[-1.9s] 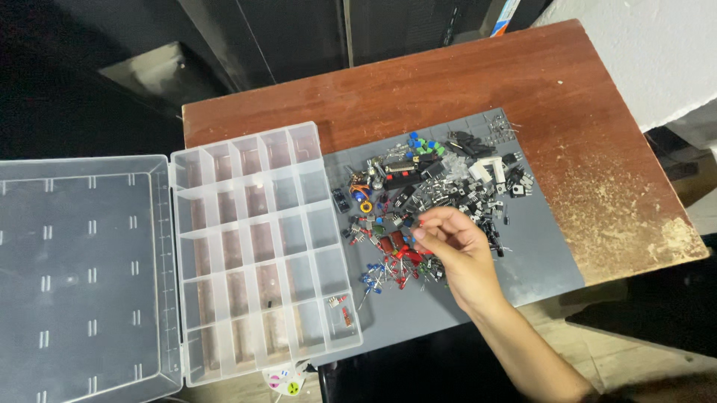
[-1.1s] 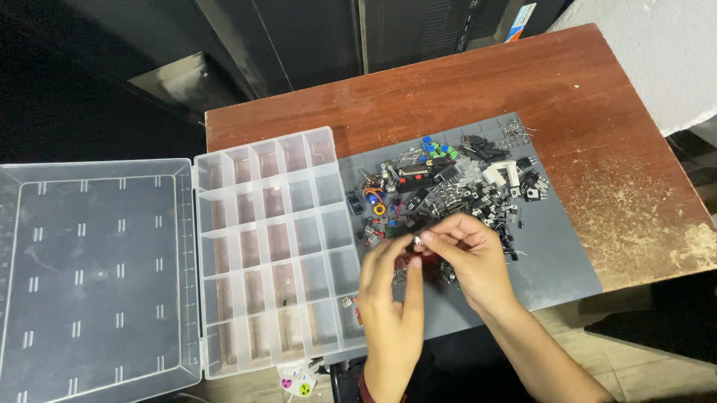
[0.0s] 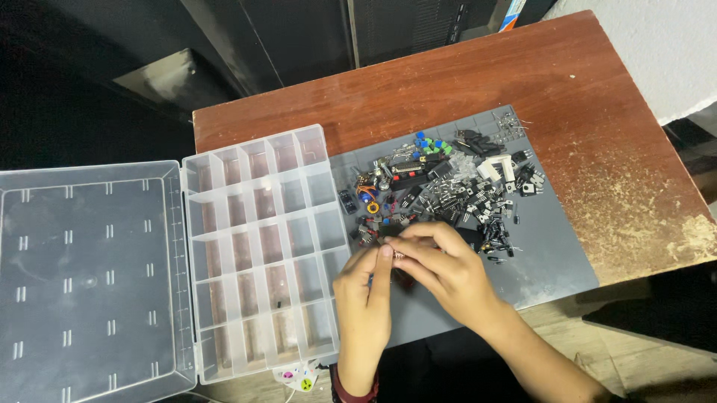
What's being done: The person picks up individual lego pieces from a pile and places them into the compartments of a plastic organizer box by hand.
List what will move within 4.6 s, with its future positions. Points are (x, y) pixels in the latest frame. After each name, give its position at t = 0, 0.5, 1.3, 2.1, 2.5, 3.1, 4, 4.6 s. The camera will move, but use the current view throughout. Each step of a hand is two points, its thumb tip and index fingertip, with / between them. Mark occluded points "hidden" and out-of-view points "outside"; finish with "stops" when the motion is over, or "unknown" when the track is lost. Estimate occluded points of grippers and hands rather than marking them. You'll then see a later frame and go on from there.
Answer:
small red and silver switch: (394, 252) (414, 232) (403, 239) (400, 248) (398, 252) (401, 258) (404, 265) (401, 256)
left hand: (387, 251)/(400, 262) (407, 257)/(393, 221) (402, 259)/(399, 234) (402, 269)/(407, 242) (391, 263)/(394, 248) (403, 273)/(402, 268) (393, 271)/(404, 259) (389, 269)/(401, 256)
right hand: (402, 260)/(392, 238) (425, 234)/(412, 219) (409, 254)/(400, 232) (409, 261)/(410, 247) (407, 256)/(398, 253) (399, 287)/(389, 262) (401, 278)/(397, 254) (398, 269)/(397, 247)

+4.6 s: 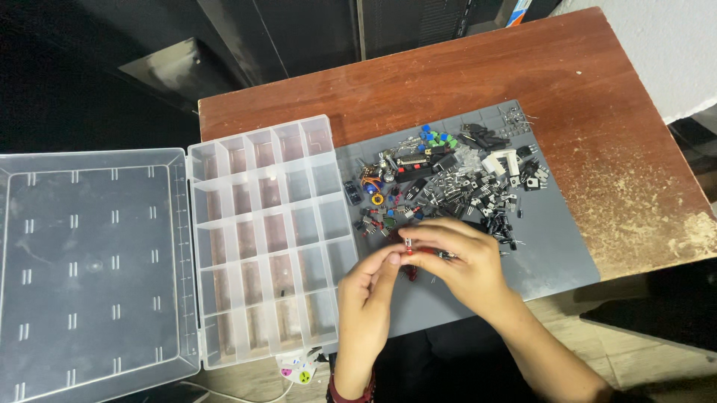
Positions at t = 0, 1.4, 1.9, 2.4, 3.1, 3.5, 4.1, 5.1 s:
small red and silver switch: (408, 245) (418, 258) (417, 257) hidden hidden hidden (415, 250) (416, 258)
left hand: (396, 257)/(408, 245) (417, 263)/(421, 245) (414, 265)/(419, 243) (420, 262)/(417, 238) (420, 264)/(424, 240) (427, 266)/(430, 246) (423, 261)/(418, 234) (420, 269)/(416, 241)
right hand: (405, 257)/(404, 235) (423, 257)/(403, 256) (422, 258)/(404, 256) (415, 257)/(424, 260) (420, 256)/(407, 259) (423, 263)/(408, 259) (421, 255)/(413, 252) (424, 253)/(414, 253)

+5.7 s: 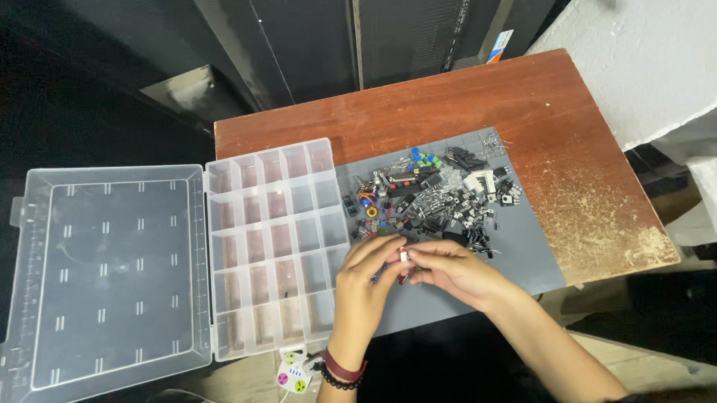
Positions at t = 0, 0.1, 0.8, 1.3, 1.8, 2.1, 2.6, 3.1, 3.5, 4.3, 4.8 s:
small red and silver switch: (403, 255) (407, 254) (407, 259) (404, 258) (401, 258) (399, 258) (399, 259) (334, 293) (340, 297) hidden hidden
small red and silver switch: hidden hidden hidden hidden hidden hidden hidden hidden (361, 237) (371, 227) (395, 240)
left hand: (406, 261)/(405, 240) (409, 260)/(409, 240) (413, 264)/(412, 248) (403, 265)/(406, 251) (409, 266)/(410, 242) (391, 260)/(401, 246) (392, 272)/(398, 252) (335, 302)/(332, 293) (344, 308)/(335, 299) (343, 281)/(343, 276) (391, 257)/(389, 242)
right hand: (411, 256)/(393, 254) (413, 256)/(396, 254) (411, 264)/(401, 260) (403, 265)/(396, 267) (409, 259)/(403, 263) (404, 267)/(401, 244) (404, 259)/(403, 264) (408, 242)/(410, 252) (372, 252)/(366, 240) (380, 239)/(367, 225) (396, 250)/(397, 238)

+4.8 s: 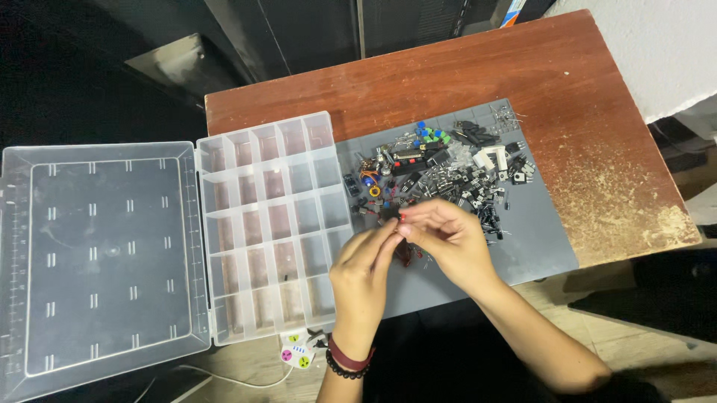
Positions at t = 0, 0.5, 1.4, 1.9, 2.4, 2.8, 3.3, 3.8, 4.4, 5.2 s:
small red and silver switch: (401, 221) (402, 228) (401, 234) (403, 237) (404, 237) (405, 236) (404, 235) (403, 236) stops
left hand: (397, 240)/(395, 223) (394, 241)/(397, 229) (403, 242)/(398, 232) (399, 239)/(400, 228) (396, 240)/(400, 230) (400, 240)/(402, 228) (402, 245)/(403, 234) (398, 242)/(400, 233) (403, 239)/(412, 231) (402, 238)/(411, 230)
right hand: (402, 232)/(403, 219) (405, 243)/(403, 221) (398, 244)/(400, 224) (402, 238)/(401, 226) (402, 238)/(402, 225) (404, 237)/(404, 223) (402, 245)/(403, 225) stops

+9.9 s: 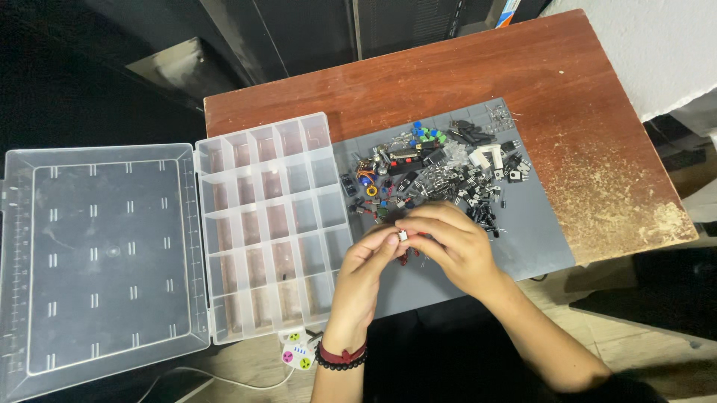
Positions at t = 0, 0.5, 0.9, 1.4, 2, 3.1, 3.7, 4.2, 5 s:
small red and silver switch: (402, 235) (398, 232) (396, 237) (412, 221) (391, 246) hidden hidden hidden hidden
small red and silver switch: hidden hidden hidden hidden hidden (374, 208) (378, 223) (391, 230) (406, 241)
left hand: (395, 234)/(408, 225) (405, 240)/(407, 231) (398, 235)/(405, 228) (393, 241)/(394, 216) (383, 251)/(384, 241) (347, 275)/(344, 259) (371, 256)/(369, 238) (386, 240)/(386, 226) (404, 243)/(406, 233)
right hand: (403, 238)/(400, 224) (401, 243)/(399, 222) (400, 243)/(392, 223) (414, 225)/(408, 243) (399, 237)/(409, 260) (387, 233)/(374, 219) (383, 231)/(385, 228) (400, 239)/(397, 222) (406, 244)/(406, 229)

